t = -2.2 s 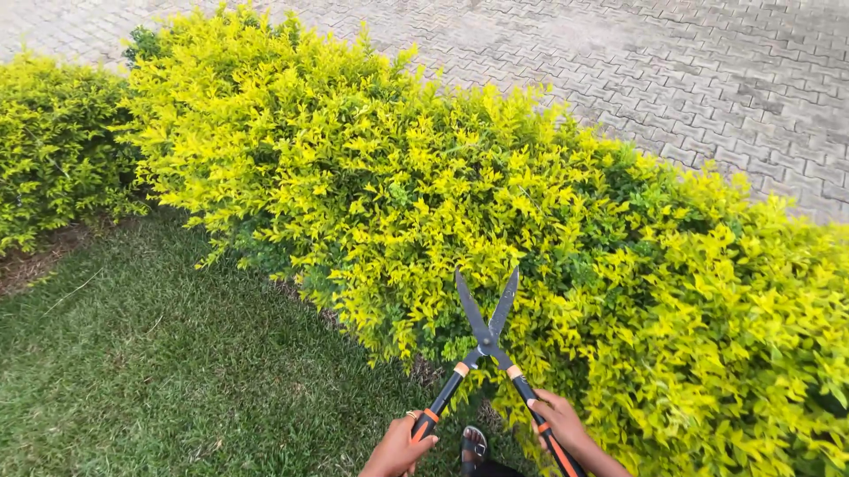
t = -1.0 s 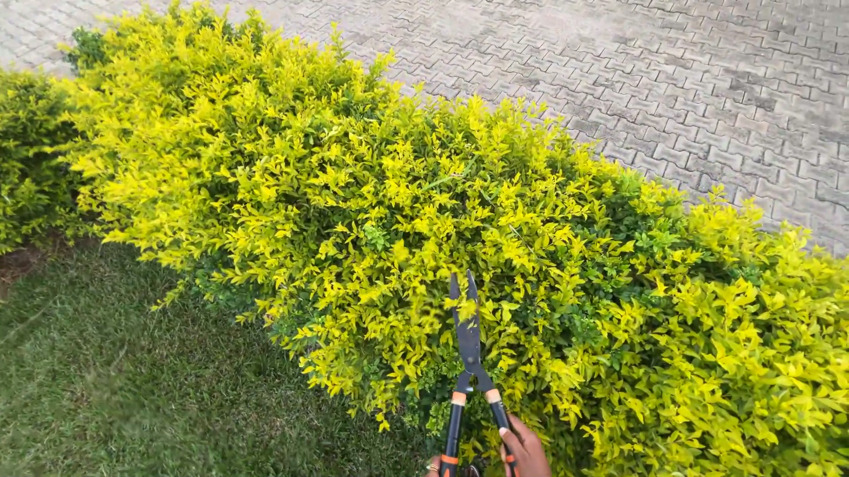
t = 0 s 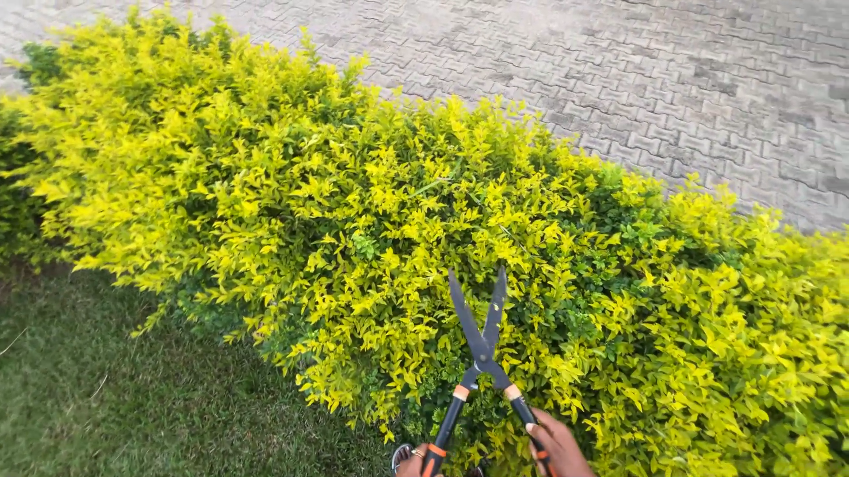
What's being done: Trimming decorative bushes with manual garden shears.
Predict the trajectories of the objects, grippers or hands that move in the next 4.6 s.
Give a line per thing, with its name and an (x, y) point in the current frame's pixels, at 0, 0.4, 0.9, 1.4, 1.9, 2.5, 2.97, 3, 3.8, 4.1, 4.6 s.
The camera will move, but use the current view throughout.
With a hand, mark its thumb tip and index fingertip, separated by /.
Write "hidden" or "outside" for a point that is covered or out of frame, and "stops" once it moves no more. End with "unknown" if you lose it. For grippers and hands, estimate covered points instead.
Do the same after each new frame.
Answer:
hedge shears with black and orange handles: (484, 366) (501, 348) (517, 307) (525, 339) (526, 317) (519, 289) (516, 274) (514, 272) (495, 250) (517, 265) (538, 270)
left hand: (444, 471)/(438, 446) (431, 438)/(439, 419) (465, 392)/(467, 375) (453, 419)/(462, 400) (447, 385)/(447, 373) (476, 376)/(473, 370) (457, 364)/(458, 359) (454, 362)/(455, 355) (466, 333)/(461, 326) (463, 350)/(464, 336) (475, 335)/(473, 329)
right hand: (531, 430)/(521, 410) (540, 413)/(529, 406) (523, 365)/(516, 365) (539, 407)/(533, 397) (560, 381)/(550, 368) (530, 343)/(525, 348) (550, 328)/(541, 324) (551, 326)/(541, 323) (510, 295)/(505, 297) (540, 319)/(533, 320) (561, 320)/(557, 326)

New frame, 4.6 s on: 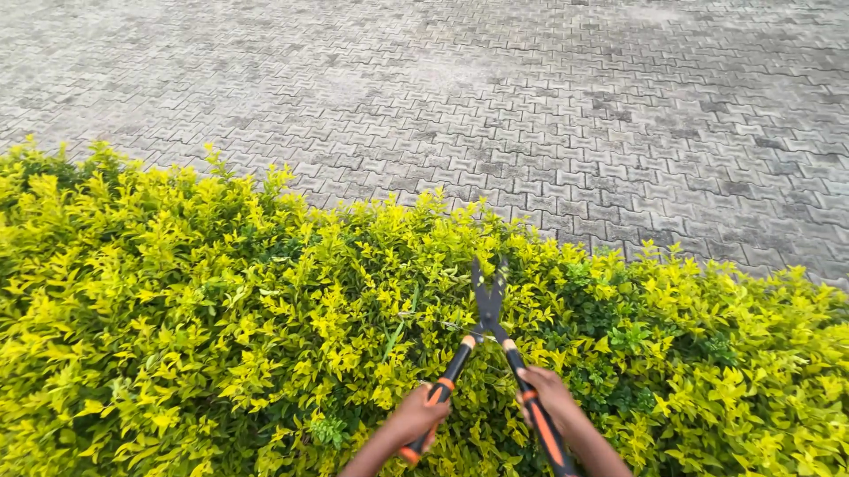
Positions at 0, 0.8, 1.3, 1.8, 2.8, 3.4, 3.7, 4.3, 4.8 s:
hedge shears with black and orange handles: (490, 326) (474, 318) (461, 301) (453, 287) (433, 328) (406, 351) (402, 363) (407, 350) (411, 322)
left hand: (444, 413)/(441, 405) (419, 412)/(413, 400) (393, 376)/(389, 367) (432, 365)/(426, 363) (389, 459)/(389, 442) outside/(350, 455) (335, 464)/(348, 460) outside/(342, 456) (331, 419)/(330, 414)
right hand: (523, 372)/(520, 378) (526, 359)/(519, 363) (515, 339)/(501, 343) (479, 329)/(477, 333) (491, 380)/(478, 375) (471, 401)/(460, 399) (456, 421)/(446, 416) (464, 415)/(451, 405) (464, 372)/(455, 371)

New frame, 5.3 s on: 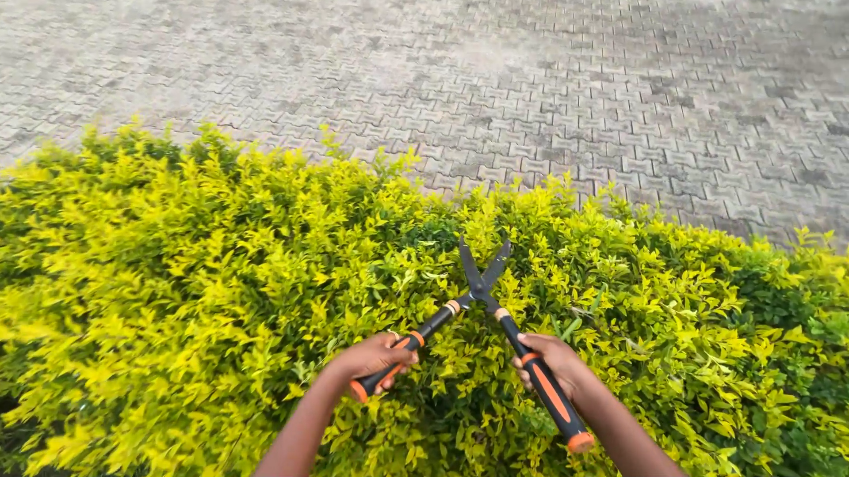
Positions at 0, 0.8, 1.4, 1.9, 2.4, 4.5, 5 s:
hedge shears with black and orange handles: (480, 295) (463, 300) (412, 325) (382, 309) (405, 286) (392, 376) (379, 365)
left hand: (411, 362)/(407, 362) (442, 399)/(434, 392) (349, 447)/(348, 439) (307, 412)/(307, 406) (369, 364)/(364, 364) unknown
right hand: (522, 338)/(518, 343) (489, 354)/(483, 357) (485, 366)/(467, 366) (444, 355)/(432, 358) (426, 331)/(424, 337) (464, 427)/(448, 414) (445, 414)/(430, 411)

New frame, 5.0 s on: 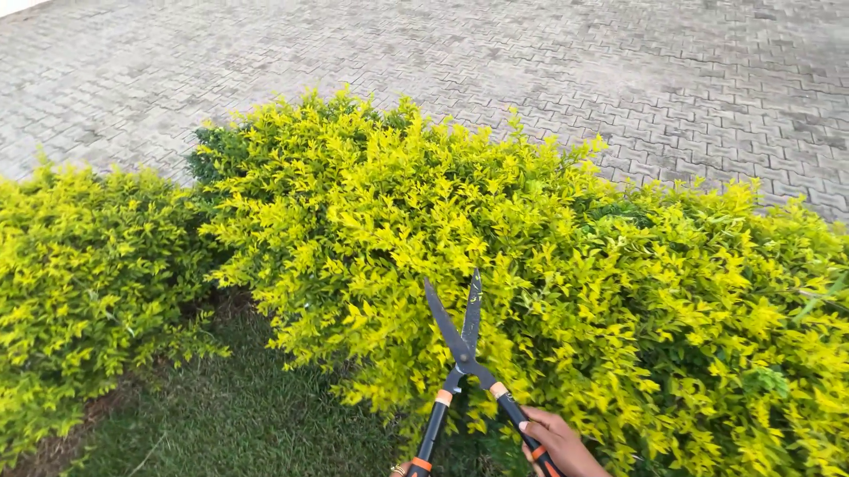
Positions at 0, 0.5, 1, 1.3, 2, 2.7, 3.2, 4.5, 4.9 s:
hedge shears with black and orange handles: (466, 366) (481, 356) (505, 361) (516, 332) (514, 355) (496, 372) (481, 327) (449, 313) (405, 316)
right hand: (526, 429)/(510, 422) (527, 424)/(513, 414) (546, 438)/(533, 432) (533, 395)/(527, 381) (565, 431)/(544, 410) (555, 440)/(538, 435) (511, 386)/(502, 386) (469, 385)/(470, 359) (440, 386)/(436, 354)

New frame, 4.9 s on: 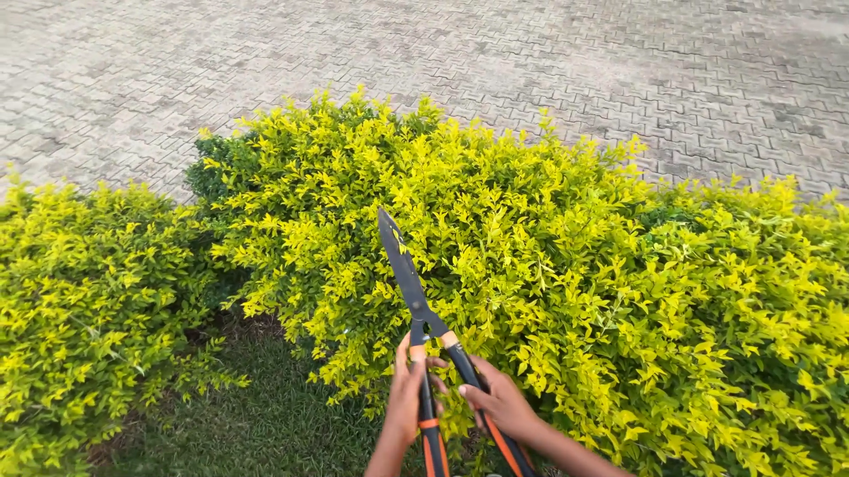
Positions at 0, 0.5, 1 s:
hedge shears with black and orange handles: (424, 322) (383, 338) (369, 382)
left hand: (421, 355)/(410, 329) (367, 349)/(373, 355) (349, 405)/(358, 403)
right hand: (466, 392)/(458, 359) (411, 417)/(408, 396) (410, 344)/(373, 313)

